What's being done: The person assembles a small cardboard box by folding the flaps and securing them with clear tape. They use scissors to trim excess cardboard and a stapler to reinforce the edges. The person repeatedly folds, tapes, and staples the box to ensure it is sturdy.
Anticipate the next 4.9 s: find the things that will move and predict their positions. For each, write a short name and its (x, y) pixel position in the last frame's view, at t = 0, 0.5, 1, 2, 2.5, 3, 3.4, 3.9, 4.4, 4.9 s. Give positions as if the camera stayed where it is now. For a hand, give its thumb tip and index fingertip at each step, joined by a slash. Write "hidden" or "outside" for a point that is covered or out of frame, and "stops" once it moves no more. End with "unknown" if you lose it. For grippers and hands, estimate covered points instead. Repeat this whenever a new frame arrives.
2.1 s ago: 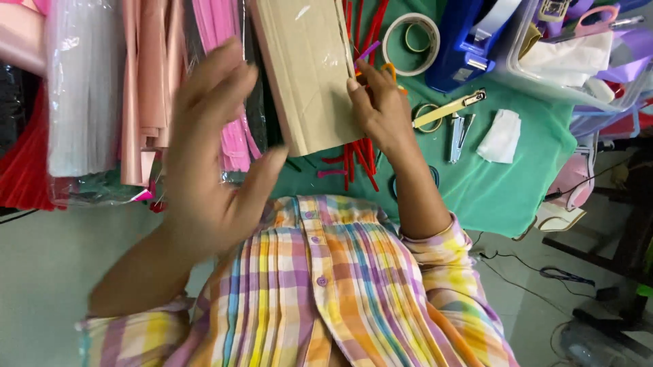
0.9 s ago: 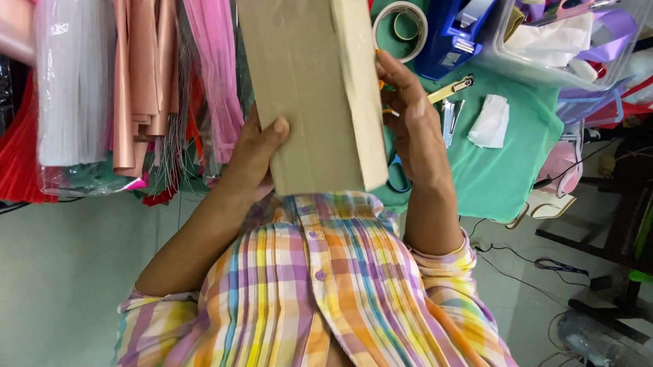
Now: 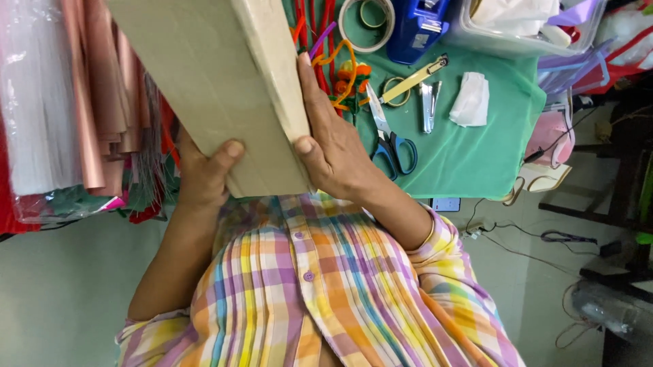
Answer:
brown cardboard box: (225, 82) (184, 64) (158, 83) (170, 82) (195, 73) (209, 60) (225, 71) (228, 75) (240, 79) (260, 95)
blue-handled scissors: (386, 135) (384, 133) (394, 124) (445, 123) stops
orange pipe-cleaner flower: (351, 82) (351, 82) (351, 82) (349, 76) (384, 45) (419, 90) (395, 30) outside hidden hidden
left hand: (236, 142)/(211, 95) (189, 112)/(176, 81) (160, 126)/(155, 101) (174, 131)/(164, 106) (198, 129)/(188, 90) (214, 114)/(200, 91) (234, 120)/(210, 93) (235, 120)/(208, 87) (243, 121)/(225, 94) (255, 136)/(220, 90)
right hand: (303, 139)/(308, 62) (386, 145)/(401, 121) (389, 144)/(400, 137) (352, 98)/(368, 96) (405, 64)/(419, 65) (446, 91)/(446, 83) (421, 40)/(424, 32) outside outside (316, 162)/(325, 87)

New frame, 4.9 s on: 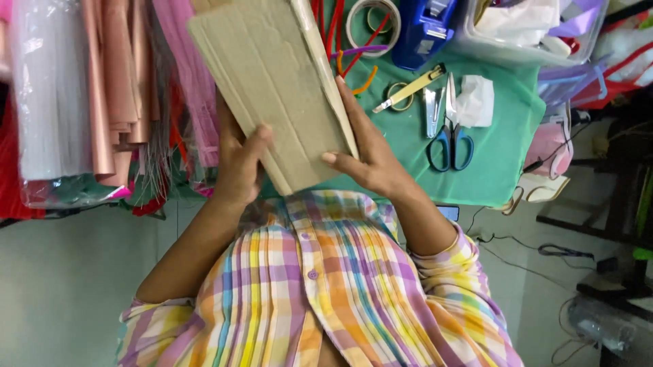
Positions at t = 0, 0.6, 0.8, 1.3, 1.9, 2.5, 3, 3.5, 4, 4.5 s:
brown cardboard box: (273, 87) (265, 79) (277, 78) (303, 70) (299, 84) (288, 83) (295, 80) (287, 84) (278, 72) (278, 72)
left hand: (267, 127)/(234, 81) (225, 62)/(237, 45) (240, 68)/(254, 57) (290, 92)/(247, 51) (330, 129)/(335, 43) (336, 108)/(314, 41) (349, 60)/(338, 26) (320, 47)/(306, 27) (397, 61)/(385, 14) (383, 83)/(380, 40)
right hand: (326, 154)/(338, 82) (317, 154)/(327, 74) (315, 165)/(330, 82) (344, 132)/(371, 70) (353, 135)/(353, 62) (357, 92)/(369, 16) (360, 52)/(346, 15) (479, 8)/(481, 13) (443, 16)/(458, 33) (484, 39)/(502, 40)

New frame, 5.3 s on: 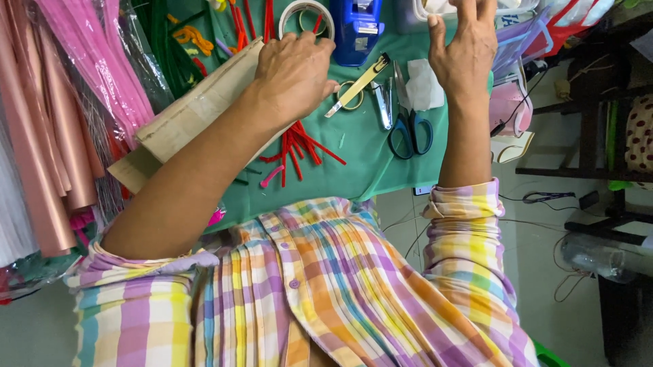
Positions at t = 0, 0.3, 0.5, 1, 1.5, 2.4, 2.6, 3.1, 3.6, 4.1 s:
brown cardboard box: (204, 107) (204, 107) (204, 107) (204, 107) (204, 107) (204, 107) (204, 107) (204, 107) (204, 107) (213, 128)
left hand: (337, 87)/(328, 49) (340, 84)/(328, 49) (351, 68)/(338, 29) (356, 43)/(351, 17) (358, 46)/(350, 17) (358, 33)/(353, 6) (361, 32)/(361, 16) (363, 26)/(358, 20) (362, 21)/(364, 13) (265, 60)/(225, 34)
right hand: (435, 16)/outside (435, 16)/(440, 18) (388, 10)/(395, 16) (370, 7)/(375, 19) (377, 52)/(377, 65) (362, 48)/(367, 76) (360, 46)/(371, 73) (364, 47)/(370, 67) (372, 58)/(380, 76) (319, 94)/(333, 66)

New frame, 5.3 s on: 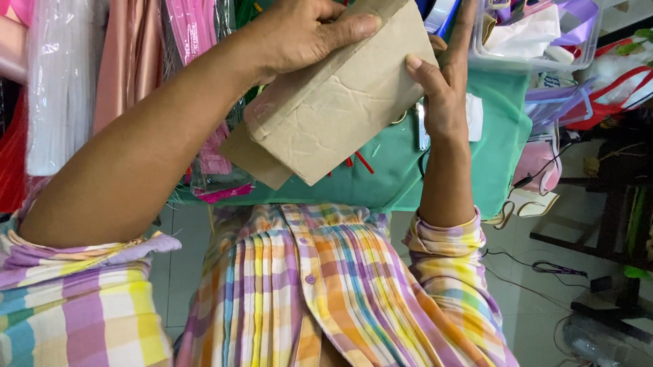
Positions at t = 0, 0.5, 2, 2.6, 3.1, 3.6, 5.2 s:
brown cardboard box: (332, 92) (341, 89) (298, 38) (296, 35) (306, 58) (297, 90) (340, 67)
left hand: (373, 26)/(365, 30) (370, 46)/(371, 26) (373, 36)/outside (367, 23)/outside unknown
right hand: (413, 62)/outside (411, 64)/outside (391, 11)/(400, 54) (378, 2)/(411, 46) (372, 16)/(394, 57) (341, 67)/outside (454, 75)/(436, 49)

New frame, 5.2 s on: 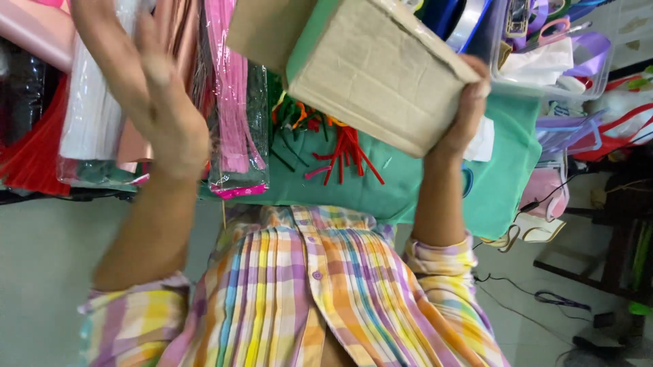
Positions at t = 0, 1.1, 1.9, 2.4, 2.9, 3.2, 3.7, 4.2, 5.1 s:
brown cardboard box: (372, 71) (337, 95) (335, 93) (332, 77) (320, 66) (324, 70) (377, 80) (366, 94) (363, 99)
right hand: (475, 88)/(459, 65) (383, 112)/(388, 41) (364, 128)/(365, 75) (350, 117)/(394, 39) (343, 104)/(394, 27) (347, 100)/(380, 24) (329, 103)/(349, 34) (315, 125)/(334, 53) (303, 121)/(318, 62)

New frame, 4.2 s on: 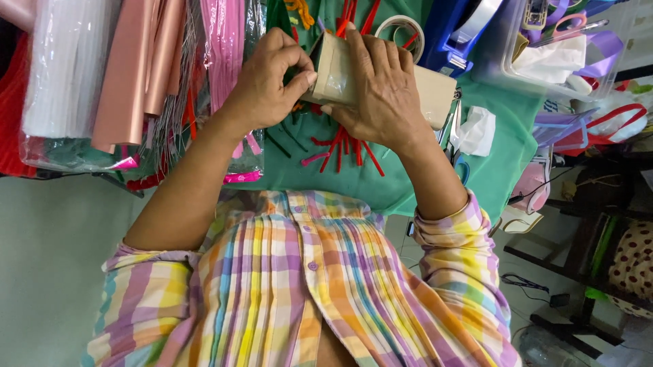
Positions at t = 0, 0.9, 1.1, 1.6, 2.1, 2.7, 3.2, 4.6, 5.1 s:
brown cardboard box: (380, 80) (374, 85) (376, 84) (377, 83) (376, 79) (360, 58) (349, 67) (331, 97) (325, 92)
blue-handled scissors: (457, 151) (457, 151) (457, 151) (457, 151) (457, 151) (457, 151) (457, 151) (500, 180) (502, 175)
left hand: (314, 76)/(307, 73) (308, 68)/(303, 72) (308, 72)/(303, 72) (314, 96)/(315, 63) (312, 79)/(319, 56) (321, 91)/outside (347, 83)/(324, 13) (307, 89)/(316, 38) (306, 82)/(319, 41)
right hand: (321, 109)/(349, 30) (309, 104)/(331, 38) (310, 103)/(331, 40) (310, 99)/(331, 38) (311, 94)/(334, 31) (421, 64)/outside (402, 77)/(417, 24) (495, 197)/(510, 183) (488, 180)/(501, 175)

